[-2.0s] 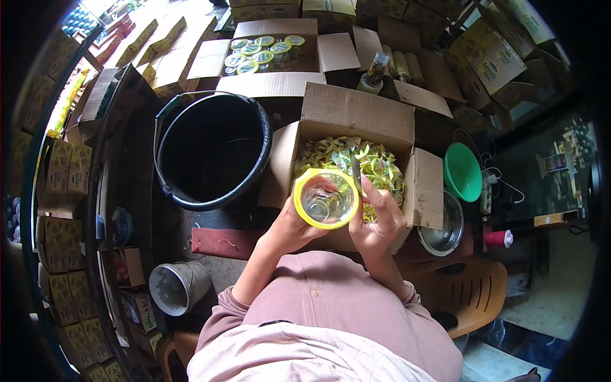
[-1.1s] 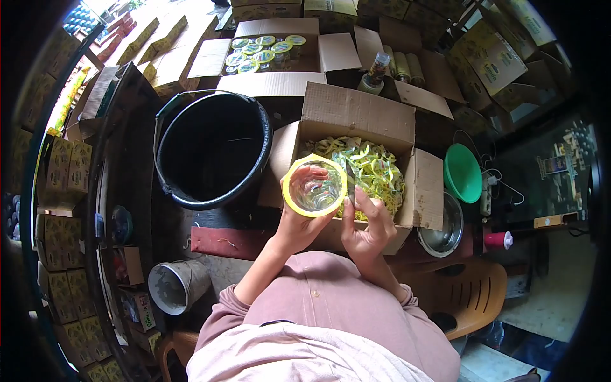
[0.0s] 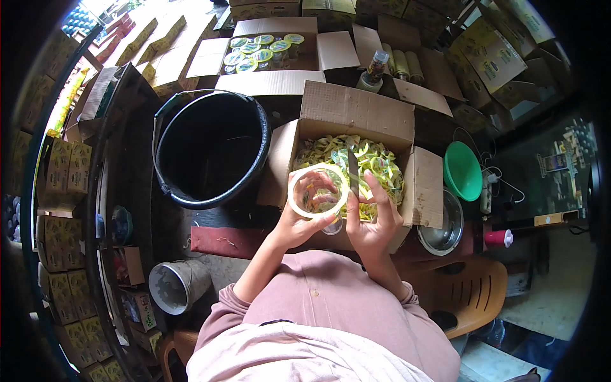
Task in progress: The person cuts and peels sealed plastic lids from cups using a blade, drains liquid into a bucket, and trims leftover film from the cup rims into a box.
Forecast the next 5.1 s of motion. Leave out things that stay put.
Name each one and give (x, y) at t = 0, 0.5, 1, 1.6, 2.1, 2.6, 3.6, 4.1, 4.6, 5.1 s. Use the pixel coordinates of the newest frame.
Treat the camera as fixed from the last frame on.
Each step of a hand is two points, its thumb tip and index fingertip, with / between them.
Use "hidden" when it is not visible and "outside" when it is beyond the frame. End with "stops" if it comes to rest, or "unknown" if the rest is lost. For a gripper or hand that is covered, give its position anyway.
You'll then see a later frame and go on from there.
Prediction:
clear plastic cup with yellow rim: (320, 195) (322, 200) (325, 190) (317, 181) (317, 183) (323, 189) (326, 191) (334, 201) (332, 199) (329, 197)
flat metal blade: (353, 172) (354, 177) (353, 162) (348, 174) (348, 175) (359, 172) (357, 179) (362, 180) (359, 181) (365, 177)
left hand: (335, 220)/(317, 170) (337, 229)/(325, 176) (334, 211)/(325, 169) (332, 201)/(316, 163) (335, 203)/(313, 166) (340, 212)/(320, 171) (339, 217)/(329, 179) (342, 225)/(335, 185) unknown
right hand: (352, 194)/(363, 174) (353, 200)/(359, 184) (353, 190)/(360, 168) (348, 199)/(355, 182) (346, 198)/(353, 182) (354, 197)/(362, 181) (358, 199)/(363, 186) (362, 196)/(365, 178) (359, 201)/(363, 186) (362, 199)/(369, 185)

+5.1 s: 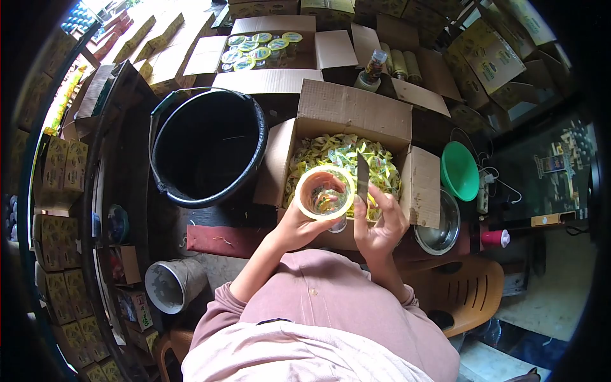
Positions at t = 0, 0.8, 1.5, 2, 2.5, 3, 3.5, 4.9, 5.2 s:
clear plastic cup with yellow rim: (327, 196) (327, 199) (334, 209) (339, 215) (325, 189) (322, 187) (329, 190) (327, 194) (331, 197)
left hand: (341, 219)/(329, 173) (341, 225)/(333, 182) (342, 235)/(341, 192) (342, 244)/(350, 199) (339, 212)/(318, 166) (336, 208)/(312, 167) (341, 212)/(323, 171) (344, 216)/(328, 173) (346, 220)/(332, 175)

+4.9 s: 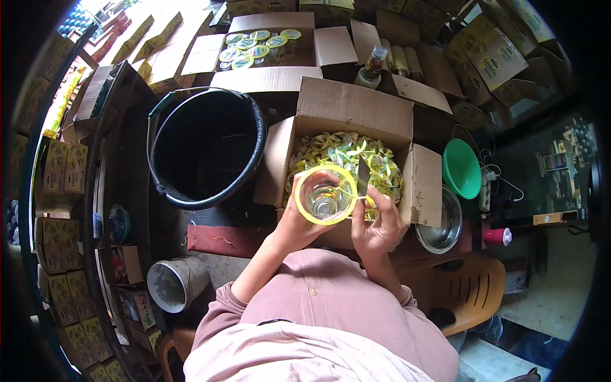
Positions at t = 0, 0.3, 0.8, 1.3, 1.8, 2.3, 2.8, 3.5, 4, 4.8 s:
clear plastic cup with yellow rim: (326, 196) (330, 199) (318, 187) (310, 182) (307, 183) (309, 185) (305, 182) (305, 185) (317, 188) (319, 191)
flat metal blade: (363, 178) (362, 179) (377, 170) (361, 181) (347, 176) (367, 189) (367, 168) (346, 189) (349, 174) (356, 167)
left hand: (343, 218)/(327, 174) (345, 221)/(331, 176) (330, 206)/(313, 165) (322, 201)/(307, 158) (329, 200)/(305, 161) (330, 203)/(309, 163) (327, 199)/(304, 159) (330, 203)/(301, 164) (334, 206)/(310, 167) (335, 211)/(314, 171)
right hand: (357, 201)/(365, 187) (359, 201)/(365, 185) (367, 192)/(380, 178) (368, 198)/(404, 155) (356, 194)/(395, 152) (389, 199)/(379, 153) (377, 182)/(395, 147) (342, 204)/(351, 200) (348, 191)/(354, 183) (352, 192)/(360, 182)

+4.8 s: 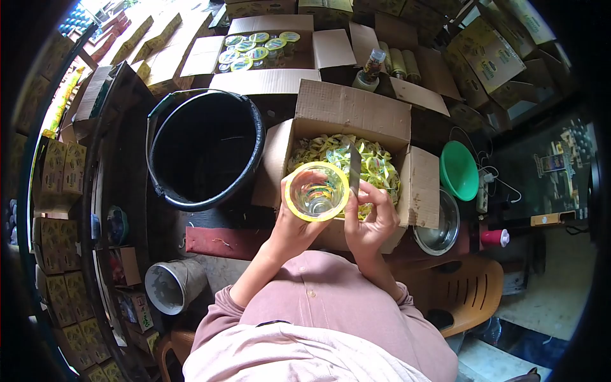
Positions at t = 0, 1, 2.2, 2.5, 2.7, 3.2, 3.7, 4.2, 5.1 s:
clear plastic cup with yellow rim: (318, 193) (321, 196) (330, 203) (331, 206) (337, 213) (321, 209) (298, 199) (305, 170) (313, 182)
flat metal blade: (354, 169) (355, 178) (361, 172) (383, 182) (381, 188) (377, 176) (363, 169) (352, 138) (348, 164)
left hand: (333, 213)/(313, 173) (335, 217)/(322, 178) (348, 219)/(333, 184) (350, 214)/(325, 187) (353, 223)/(326, 201) (334, 219)/(309, 188) (314, 210)/(286, 182) (329, 187)/(289, 151) (341, 203)/(293, 159)
right hand: (351, 193)/(358, 184) (352, 201)/(359, 193) (362, 197)/(368, 186) (382, 203)/(388, 194) (380, 209)/(385, 197) (376, 197)/(379, 186) (359, 187)/(365, 173) (353, 159)/(360, 150) (353, 185)/(360, 180)

